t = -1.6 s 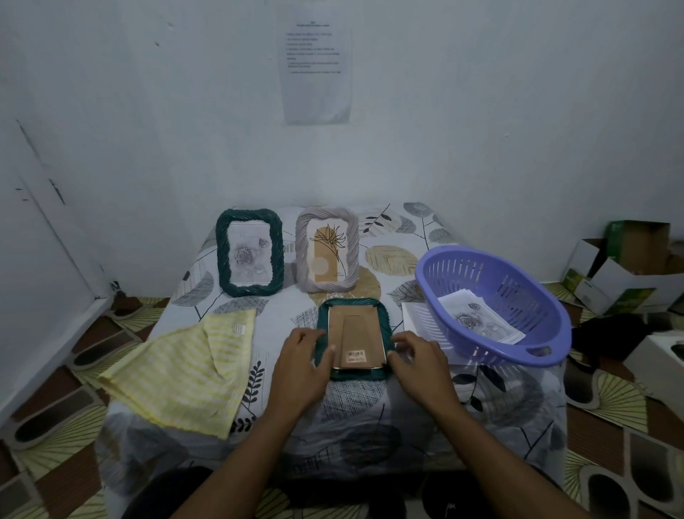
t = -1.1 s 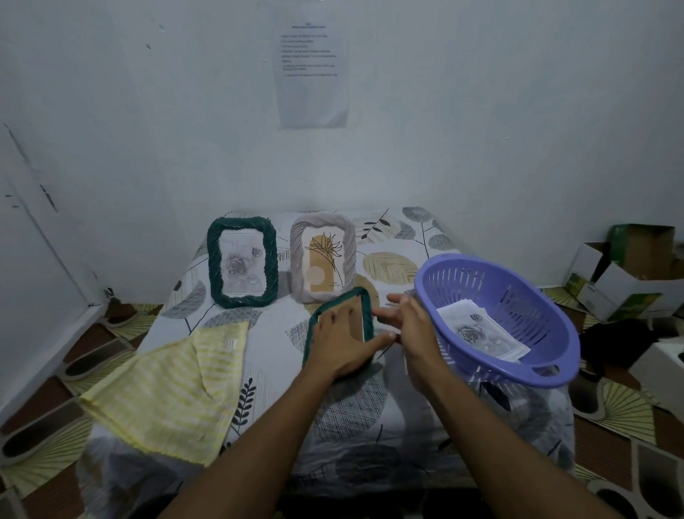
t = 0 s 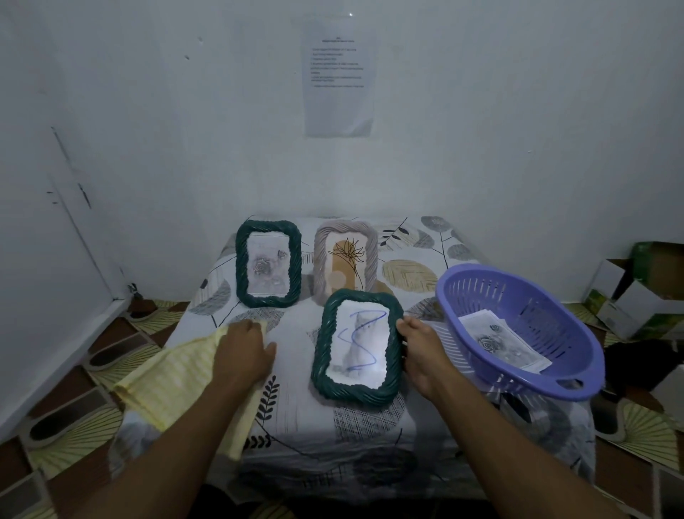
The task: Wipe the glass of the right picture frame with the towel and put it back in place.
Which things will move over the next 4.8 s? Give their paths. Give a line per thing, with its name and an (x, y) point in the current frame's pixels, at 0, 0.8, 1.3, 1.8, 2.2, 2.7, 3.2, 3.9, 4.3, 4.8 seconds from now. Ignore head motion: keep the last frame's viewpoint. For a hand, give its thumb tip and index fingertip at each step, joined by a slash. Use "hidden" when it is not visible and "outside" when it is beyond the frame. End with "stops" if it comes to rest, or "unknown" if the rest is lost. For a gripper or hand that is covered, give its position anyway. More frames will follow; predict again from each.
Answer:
green picture frame with cat picture: (359, 348) (372, 350) (369, 342) (377, 333) (372, 340) (378, 329) (377, 322) (391, 310) (387, 313) (373, 318)
yellow striped towel: (192, 380) (273, 369) (275, 363) (281, 367) (276, 368) (273, 378) (282, 378) (277, 383) (275, 383) (283, 380)
left hand: (270, 343)/(255, 337) (367, 339)/(376, 321) (372, 332)/(380, 296) (380, 350)/(397, 317) (371, 339)/(385, 306) (360, 339)/(362, 304) (379, 352)/(395, 320) (360, 352)/(368, 319) (359, 353)/(363, 323) (379, 357)/(397, 332)
right hand: (397, 321)/(383, 324) (403, 317)/(388, 321) (400, 311)/(388, 311) (416, 302)/(400, 300) (408, 306)/(393, 307) (417, 298)/(403, 297) (418, 297)/(403, 291) (430, 284)/(420, 285) (426, 286)/(416, 286) (415, 292)/(399, 292)

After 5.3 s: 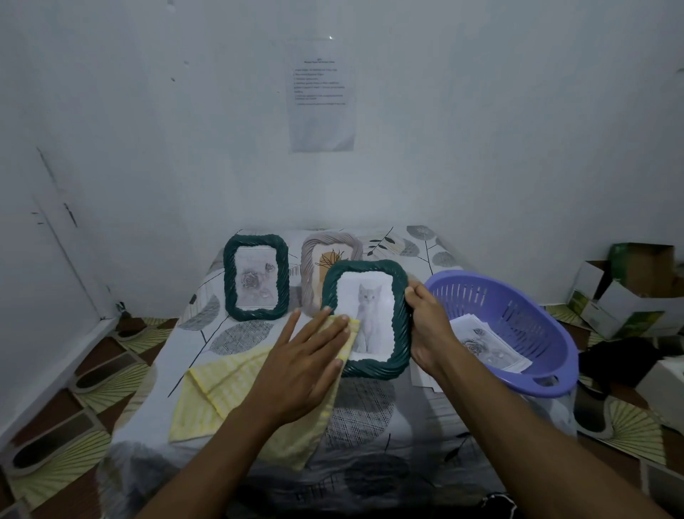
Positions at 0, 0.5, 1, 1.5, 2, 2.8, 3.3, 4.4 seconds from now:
green picture frame with cat picture: (366, 319) (357, 341) (355, 353) (357, 352) (376, 334) (363, 309) (393, 234) (391, 259)
yellow striped towel: (256, 394) (269, 377) (267, 387) (260, 390) (252, 403) (187, 367) stops
gray picture frame with flower picture: (323, 268) (323, 268) (323, 268) (323, 268) (323, 268) (323, 268) (323, 268) (307, 252)
left hand: (340, 358)/(347, 331) (363, 342)/(380, 316) (355, 341)/(372, 317) (342, 351)/(343, 317) (313, 378)/(309, 348) (307, 293)/(318, 305) (359, 216)/(376, 221) (340, 264)/(335, 254)
right hand: (401, 289)/(391, 291) (394, 309)/(378, 309) (389, 319)/(374, 320) (388, 318)/(377, 324) (413, 308)/(400, 305) (401, 284)/(389, 285) (431, 200)/(415, 211) (411, 226)/(403, 237)

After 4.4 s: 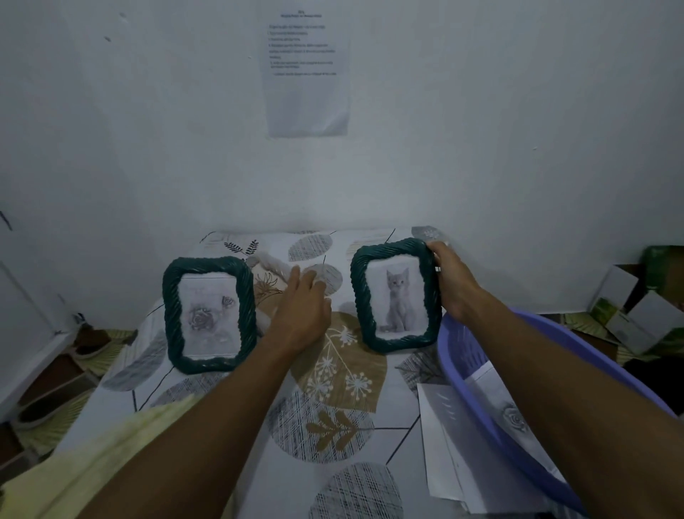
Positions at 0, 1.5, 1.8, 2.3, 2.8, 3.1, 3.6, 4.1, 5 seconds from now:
green picture frame with cat picture: (397, 295) (403, 300) (407, 298) (412, 304) stops
gray picture frame with flower picture: (280, 280) (334, 294) (341, 315) (332, 334) (323, 290) (307, 253) (285, 291) (277, 282) (276, 315)
left hand: (326, 295)/(320, 279) (345, 281)/(327, 249) (350, 322)/(336, 305) (338, 343)/(301, 302) (315, 273)/(313, 268) (300, 249)/(307, 242) (271, 264)/(289, 280) (266, 250)/(292, 262) (273, 280)/(283, 285)
right hand: (423, 245)/(412, 260) (427, 239)/(417, 247) (429, 236)/(419, 250) (431, 236)/(425, 259) (432, 239)/(428, 249) (383, 212)/(377, 223) (362, 233)/(358, 240) (357, 243)/(347, 246) (345, 268)/(336, 269)

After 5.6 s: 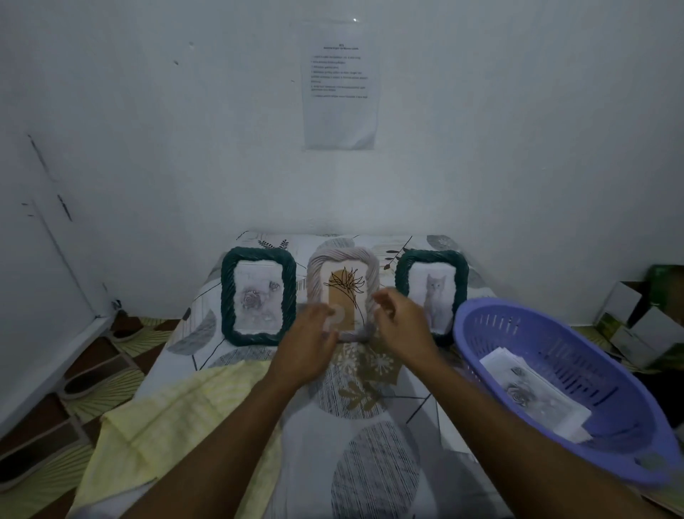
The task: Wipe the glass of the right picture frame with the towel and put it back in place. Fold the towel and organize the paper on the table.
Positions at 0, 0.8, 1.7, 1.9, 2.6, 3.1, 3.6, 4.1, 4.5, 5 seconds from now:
yellow striped towel: (171, 433) (186, 454) (332, 412) (355, 400) (358, 404) (316, 434) (347, 416) (346, 391) (360, 357) (350, 358)
left hand: (336, 328)/(335, 312) (253, 401)/(253, 384) (342, 363)/(349, 343) (326, 293)/(338, 289) (332, 325)/(335, 316) (305, 315)/(317, 305) (318, 370)/(319, 328) (287, 344)/(281, 310) (259, 298)/(265, 278) (253, 305)/(256, 291)
right hand: (378, 306)/(370, 295) (375, 408)/(373, 388) (372, 310)/(358, 308) (387, 278)/(379, 290) (413, 308)/(401, 315) (348, 391)/(339, 396) (401, 357)/(401, 353) (425, 347)/(426, 318) (445, 308)/(434, 284) (446, 316)/(438, 300)

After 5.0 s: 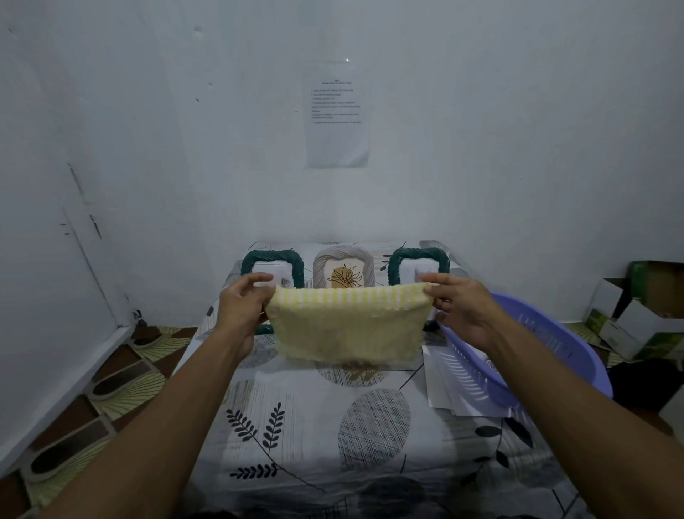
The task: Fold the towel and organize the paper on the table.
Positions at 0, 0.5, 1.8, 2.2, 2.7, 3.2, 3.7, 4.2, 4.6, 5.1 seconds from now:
yellow striped towel: (349, 323) (355, 324) (341, 313) (341, 340) (346, 349) (338, 340) (325, 349) (346, 330) (354, 343) (352, 320)
left hand: (273, 288)/(274, 277) (281, 297)/(278, 303) (300, 270)/(308, 269) (295, 281)/(292, 284) (357, 297)/(356, 284) (343, 297)/(339, 282) (324, 305)/(326, 292) (302, 301)/(322, 293) (322, 312)/(321, 304) (321, 278)/(314, 273)
right hand: (424, 292)/(418, 280) (424, 293)/(423, 289) (389, 284)/(383, 287) (397, 290)/(400, 284) (380, 288)/(364, 280) (370, 300)/(367, 289) (357, 327)/(342, 304) (373, 306)/(372, 299) (379, 305)/(381, 303) (387, 274)/(385, 267)

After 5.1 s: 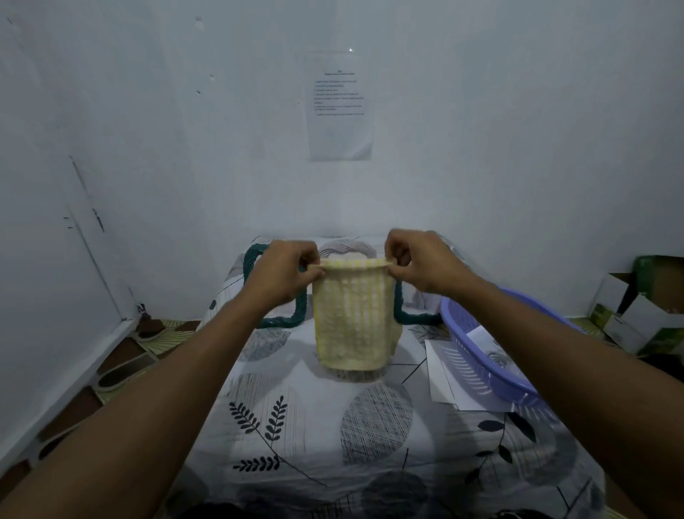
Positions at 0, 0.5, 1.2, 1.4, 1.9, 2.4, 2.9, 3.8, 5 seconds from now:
yellow striped towel: (355, 315) (354, 372) (357, 360) (356, 359) (354, 370) (267, 359) (224, 382) (217, 383) (217, 383)
purple plastic basket: (518, 348) (518, 348) (518, 348) (518, 348) (518, 348) (518, 348) (518, 348) (518, 348) (535, 346)
left hand: (323, 272)/(316, 267) (322, 386)/(326, 385) (337, 340)/(330, 329) (338, 335)/(339, 326) (348, 367)/(345, 352) (266, 347)/(271, 348) (220, 370)/(213, 343) (361, 369)/(356, 358) (452, 376)/(414, 331)
right hand: (390, 268)/(388, 261) (392, 391)/(393, 387) (388, 342)/(388, 336) (385, 339)/(380, 331) (372, 360)/(382, 331) (286, 340)/(284, 312) (244, 364)/(249, 347) (420, 338)/(422, 315) (486, 350)/(482, 325)

